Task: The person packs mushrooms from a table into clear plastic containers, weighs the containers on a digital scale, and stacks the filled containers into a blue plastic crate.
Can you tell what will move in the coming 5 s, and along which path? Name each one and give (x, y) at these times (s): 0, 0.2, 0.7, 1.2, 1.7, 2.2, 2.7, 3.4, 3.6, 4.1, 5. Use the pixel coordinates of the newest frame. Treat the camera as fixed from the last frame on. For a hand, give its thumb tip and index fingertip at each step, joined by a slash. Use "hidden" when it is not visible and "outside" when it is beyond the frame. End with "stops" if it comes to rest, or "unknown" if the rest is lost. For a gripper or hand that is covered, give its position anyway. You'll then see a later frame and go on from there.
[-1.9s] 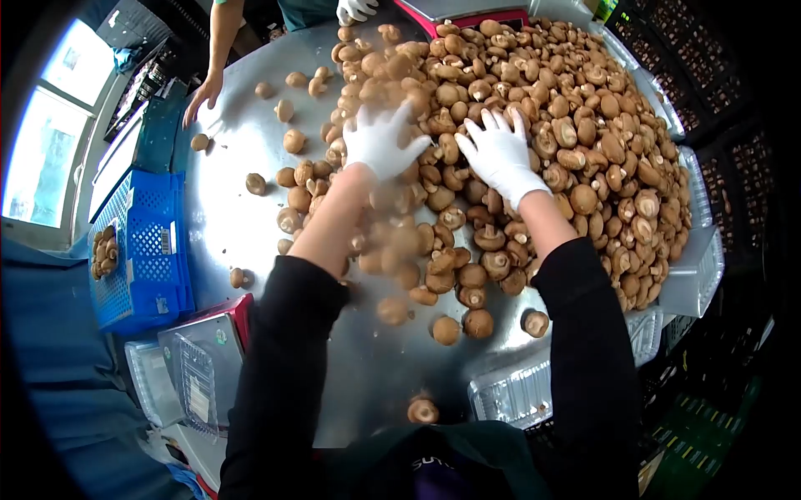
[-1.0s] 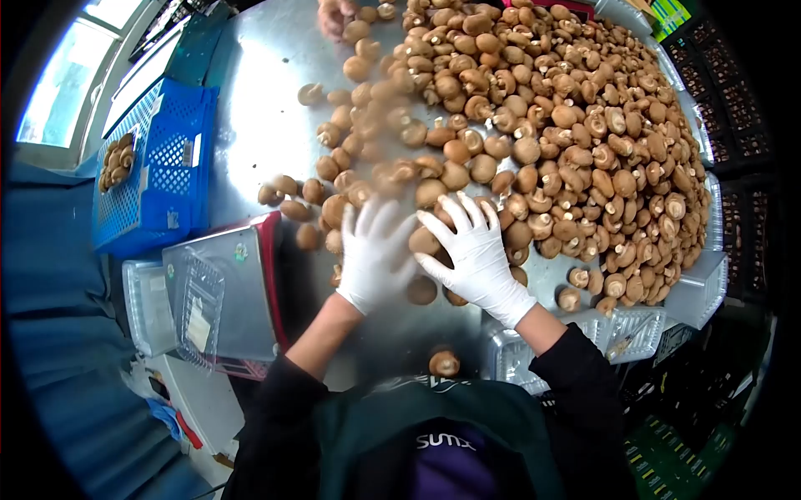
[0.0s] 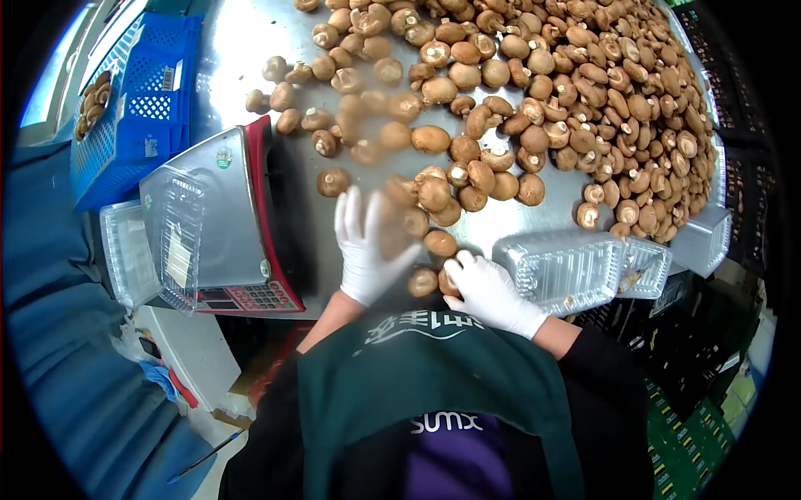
bunch of brown mushrooms: (432, 206) (432, 206) (438, 194) (417, 202) (415, 203) (416, 195) (159, 226) (184, 227) (186, 222) (192, 228) (210, 210)
left hand: (412, 246)/(378, 196) (408, 282)/(361, 222) (426, 229)/(386, 156) (416, 230)/(388, 160) (422, 235)/(388, 165) (414, 235)/(391, 154) (171, 261)/(108, 231) (176, 269)/(155, 257) (166, 268)/(150, 263) (212, 289)/(208, 269) (214, 265)/(182, 232)
right hand: (451, 295)/(456, 275) (486, 241)/(503, 212) (487, 177)/(499, 147) (423, 184)/(424, 149) (422, 188)/(421, 156) (434, 145)/(411, 153) (110, 216)/(127, 209) (191, 236)/(153, 226) (190, 186)/(157, 186) (198, 210)/(171, 177) (219, 199)/(211, 170)

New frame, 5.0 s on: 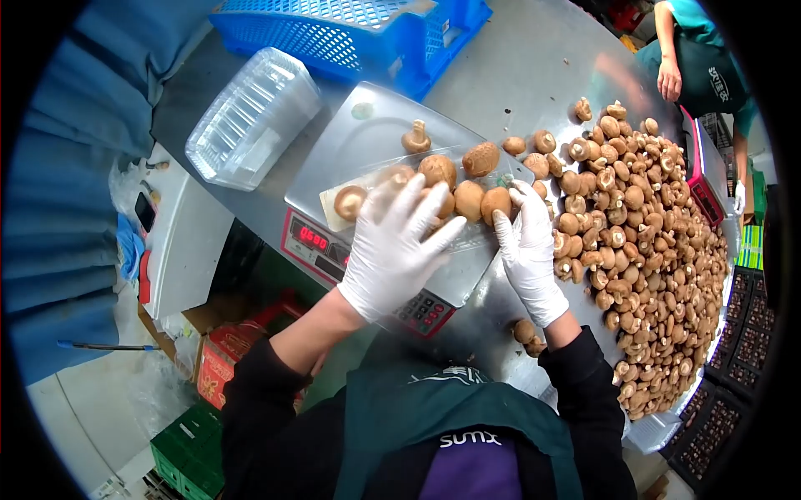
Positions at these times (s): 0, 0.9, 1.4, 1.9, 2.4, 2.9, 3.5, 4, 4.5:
clear plastic container: (436, 200) (436, 200) (436, 200) (436, 200) (436, 200) (424, 203) (476, 21) outside outside
bunch of brown mushrooms: (436, 195) (430, 201) (430, 201) (430, 201) (430, 201) (426, 199) (476, 21) outside outside
brown mushroom: (416, 139) (416, 139) (417, 122) (376, 204) (374, 224) (371, 214) hidden hidden hidden
left hand: (439, 260)/(461, 213) (375, 105)/(373, 76) (422, 122)/(415, 111) (382, 225)/(391, 217) (318, 203)/(309, 173) (337, 250)/(336, 231) (387, 11)/(394, 10) outside outside
right hand: (494, 216)/(511, 190) (533, 198)/(533, 170) (537, 205)/(538, 178) (533, 213)/(534, 188) (547, 210)/(548, 185) (515, 217)/(516, 203) (555, 67)/(561, 65) (501, 11)/(512, 9) outside

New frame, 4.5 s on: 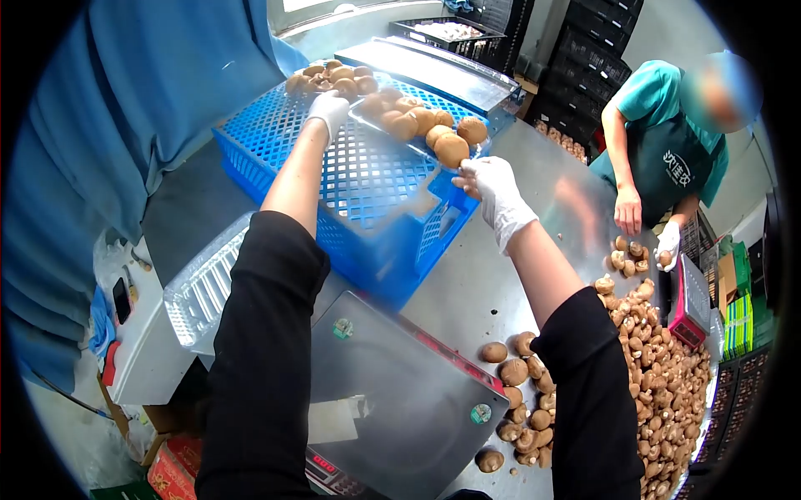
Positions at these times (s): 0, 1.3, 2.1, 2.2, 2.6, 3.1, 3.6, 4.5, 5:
clear plastic container: (419, 127) (412, 105) stops
clear plastic container: hidden (229, 287) (235, 280) (233, 273) (269, 303) (379, 429) stops
bunch of brown mushrooms: (425, 126) (414, 105) stops
bunch of brown mushrooms: hidden hidden hidden hidden hidden hidden (551, 483) (560, 444) (557, 445)
left hand: (341, 108)/(341, 91) (223, 317)/(222, 315) (221, 289)/(223, 284) (217, 278)/(220, 274) (230, 321)/(228, 310) outside (534, 494)/(554, 481) (544, 470)/(572, 422) (549, 477)/(570, 420)
right hand: (459, 164)/(459, 166) (555, 483)/(553, 466) outside outside outside outside outside/(583, 481) (568, 451)/(590, 428) (566, 446)/(581, 423)

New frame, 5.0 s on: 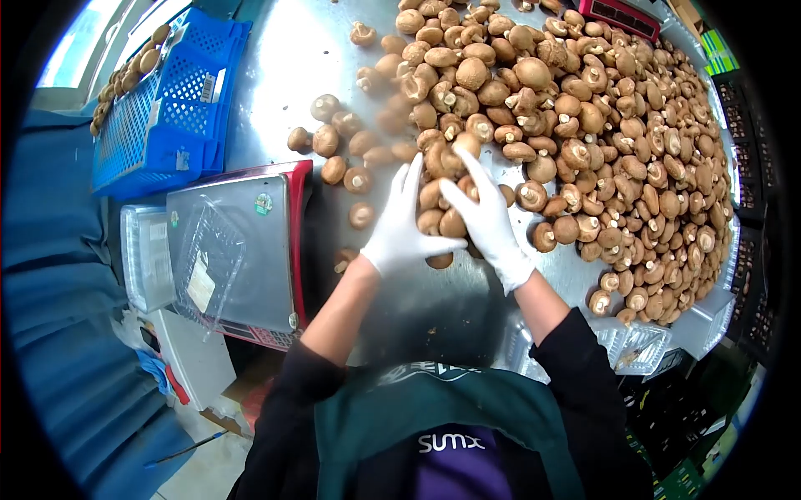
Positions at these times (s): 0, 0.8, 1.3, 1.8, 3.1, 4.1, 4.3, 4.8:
bunch of brown mushrooms: (444, 194) (182, 258) (201, 269) (204, 275) (198, 268) (187, 290) (187, 290) (214, 264)
brown mushroom: hidden hidden hidden hidden (368, 225) (397, 319) stops
left hand: (459, 243)/(421, 154) (206, 300)/(138, 241) (207, 313)/(166, 270) (128, 317)/(123, 297) (191, 288)/(181, 269) (135, 334)/(123, 324) (150, 324)/(139, 312) (183, 300)/(167, 286)
right hand: (439, 190)/(457, 151) (158, 258)/(163, 216) (202, 278)/(191, 238) (225, 225)/(206, 194) (375, 244)/(366, 217) (364, 224)/(344, 206) (340, 216)/(328, 190) (204, 262)/(198, 255)

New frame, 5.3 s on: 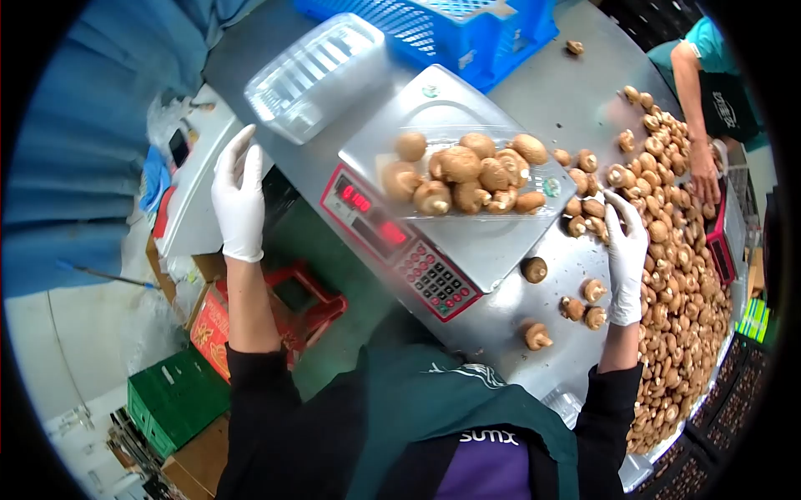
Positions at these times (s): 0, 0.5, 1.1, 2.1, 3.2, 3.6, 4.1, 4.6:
clear plastic container: (466, 172) (466, 172) (466, 172) (466, 172) outside outside stops
bunch of brown mushrooms: (463, 172) (467, 166) (471, 167) (456, 173) outside outside stops
left hand: (253, 150)/(251, 129) (479, 188)/(490, 152) (483, 186)/(486, 158) (273, 157)/(267, 137) outside (332, 10)/(327, 4) (332, 76)/(329, 76) (324, 72)/(321, 78)
right hand: (606, 208)/(606, 192) (511, 180)/(527, 165) (517, 183)/(522, 165) (600, 210)/(598, 197) outside outside (590, 172)/(581, 159) (611, 316)/(605, 301)

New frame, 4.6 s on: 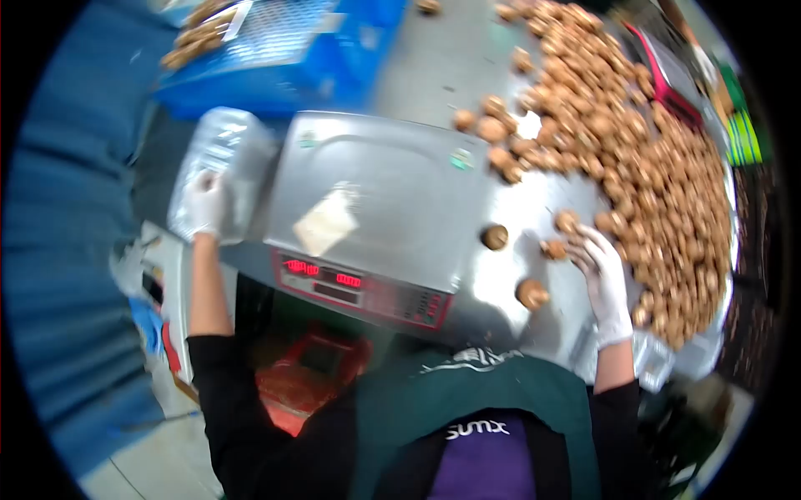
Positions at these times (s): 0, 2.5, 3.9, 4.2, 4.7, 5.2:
clear plastic container: (223, 172) hidden (352, 191) stops
bunch of brown mushrooms: hidden hidden (572, 161) (576, 157) (588, 196) (617, 192)
left hand: (219, 175)/(219, 180) (517, 257)/(526, 229) (560, 213)/(559, 183) (536, 108)/(502, 81) (578, 226)/(582, 190) (606, 195)/(610, 169)
right hand: (589, 242)/(578, 229) (559, 250)/(562, 249) (612, 369)/(608, 345) (601, 199)/(599, 173) (586, 205)/(586, 179) (620, 195)/(629, 173)

